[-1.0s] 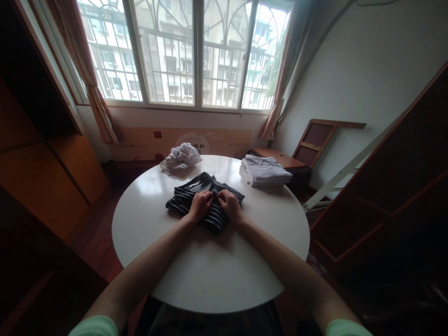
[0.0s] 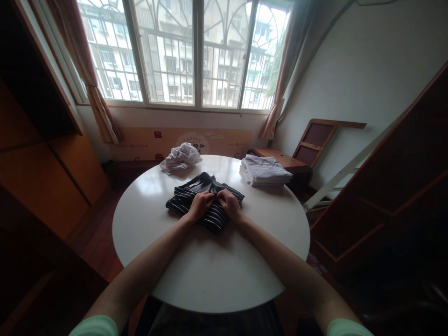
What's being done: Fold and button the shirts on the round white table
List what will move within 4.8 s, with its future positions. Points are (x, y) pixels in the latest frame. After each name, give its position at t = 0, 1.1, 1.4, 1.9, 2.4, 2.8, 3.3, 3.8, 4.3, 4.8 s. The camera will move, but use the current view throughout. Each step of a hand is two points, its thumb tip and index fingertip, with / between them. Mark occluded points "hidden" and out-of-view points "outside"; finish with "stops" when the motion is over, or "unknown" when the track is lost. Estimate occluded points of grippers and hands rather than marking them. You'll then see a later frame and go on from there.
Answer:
black shirt with white stripes: (206, 202) (204, 200) (199, 199) (199, 199) (199, 200) (195, 198) (195, 197) (195, 197) (197, 196) (221, 200)
left hand: (214, 199)/(216, 199) (205, 193)/(211, 192) (225, 201)/(224, 194) (226, 204)/(222, 200) (226, 200)/(221, 201) (214, 190)/(209, 193) (216, 195)/(216, 193) (215, 196)/(217, 193) (209, 191)/(211, 189) (197, 175)/(199, 174)
right hand: (219, 199)/(217, 198) (233, 185)/(234, 187) (229, 186)/(230, 186) (234, 183)/(235, 183) (233, 182)/(234, 182) (217, 194)/(220, 193) (221, 195)/(218, 195) (221, 195)/(219, 196) (235, 185)/(235, 187) (255, 172)/(255, 173)

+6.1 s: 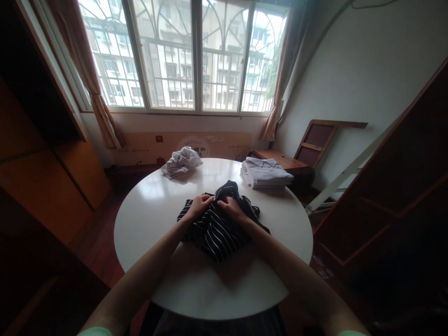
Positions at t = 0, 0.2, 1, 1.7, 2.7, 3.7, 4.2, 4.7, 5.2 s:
black shirt with white stripes: (221, 224) (220, 224) (219, 222) (218, 219) (220, 213) (219, 211) (219, 210) (218, 211) (218, 214)
left hand: (214, 198)/(213, 205) (214, 199)/(213, 206) (219, 201)/(216, 207) (214, 204)/(219, 204) (206, 195)/(209, 197) (209, 191)/(211, 193) (216, 201)/(217, 197) (219, 199)/(220, 201) (218, 204)/(219, 208)
right hand: (218, 201)/(217, 203) (212, 207)/(216, 209) (219, 198)/(220, 201) (217, 199)/(215, 200) (240, 185)/(239, 189) (221, 200)/(218, 201) (224, 197)/(222, 198) (223, 198)/(221, 199) (219, 201)/(221, 200)

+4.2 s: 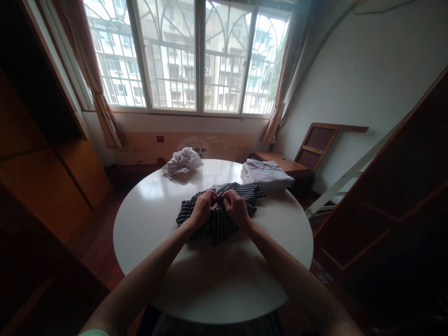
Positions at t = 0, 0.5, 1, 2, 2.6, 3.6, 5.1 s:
black shirt with white stripes: (219, 212) (219, 213) (218, 216) (214, 209) (215, 211) (213, 209) (212, 204)
left hand: (217, 203)/(218, 199) (219, 200)/(220, 203) (218, 206)/(219, 210) (197, 189)/(200, 189) (217, 208)/(220, 214) (214, 205)/(217, 205) (203, 191)/(204, 193)
right hand: (225, 199)/(222, 200) (224, 200)/(222, 201) (220, 203)/(221, 202) (232, 190)/(235, 194) (216, 217)/(215, 211) (219, 206)/(220, 208) (217, 204)/(219, 206)

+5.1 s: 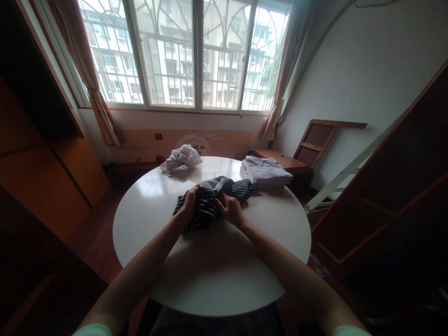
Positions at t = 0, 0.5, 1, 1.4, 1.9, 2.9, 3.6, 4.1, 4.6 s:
black shirt with white stripes: (211, 201) (211, 201) (211, 203) (210, 204) (211, 204) (212, 203) (210, 202) (213, 212) (213, 217)
left hand: (202, 188)/(203, 190) (196, 185)/(199, 189) (220, 200)/(217, 198) (217, 199)/(214, 196) stops
right hand: (216, 200)/(218, 203) (224, 196)/(223, 202) (223, 194)/(228, 203) (215, 199)/(218, 197) (219, 198)/(218, 200) (232, 186)/(234, 191) (225, 196)/(228, 201) (225, 199)/(225, 191) (227, 200)/(229, 200)

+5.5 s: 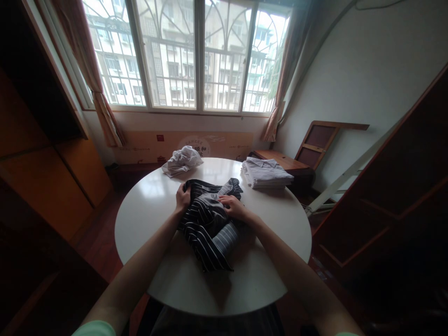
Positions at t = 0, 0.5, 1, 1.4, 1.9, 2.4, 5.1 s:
black shirt with white stripes: (211, 220) (214, 229) (213, 232) (212, 232) (215, 238) (219, 243) (213, 229)
left hand: (191, 184)/(191, 186) (209, 204)/(208, 194) (199, 196)/(197, 195) (181, 185)/(181, 184) (219, 209)/(221, 204) (214, 227)/(223, 205) (208, 211)/(209, 203)
right hand: (221, 209)/(217, 210) (218, 207)/(217, 198) (221, 206)/(226, 213) (218, 206)/(227, 215) (223, 207)/(223, 188) (229, 198)/(229, 195) unknown

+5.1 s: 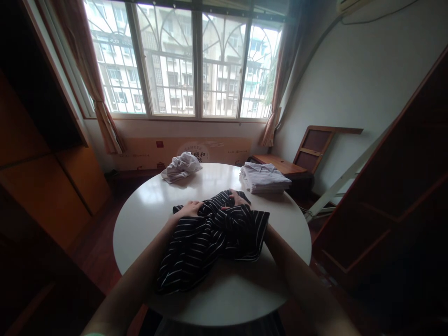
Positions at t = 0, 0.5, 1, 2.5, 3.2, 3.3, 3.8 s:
black shirt with white stripes: (212, 235) (219, 220) (214, 208) (228, 200) (170, 179) (159, 173) (165, 193)
left hand: (207, 217)/(208, 208) (197, 192)/(194, 189) (156, 181)/(152, 182) (211, 195)/(221, 194) (161, 173)/(153, 166) (154, 173)/(145, 163) (173, 202)/(170, 187)

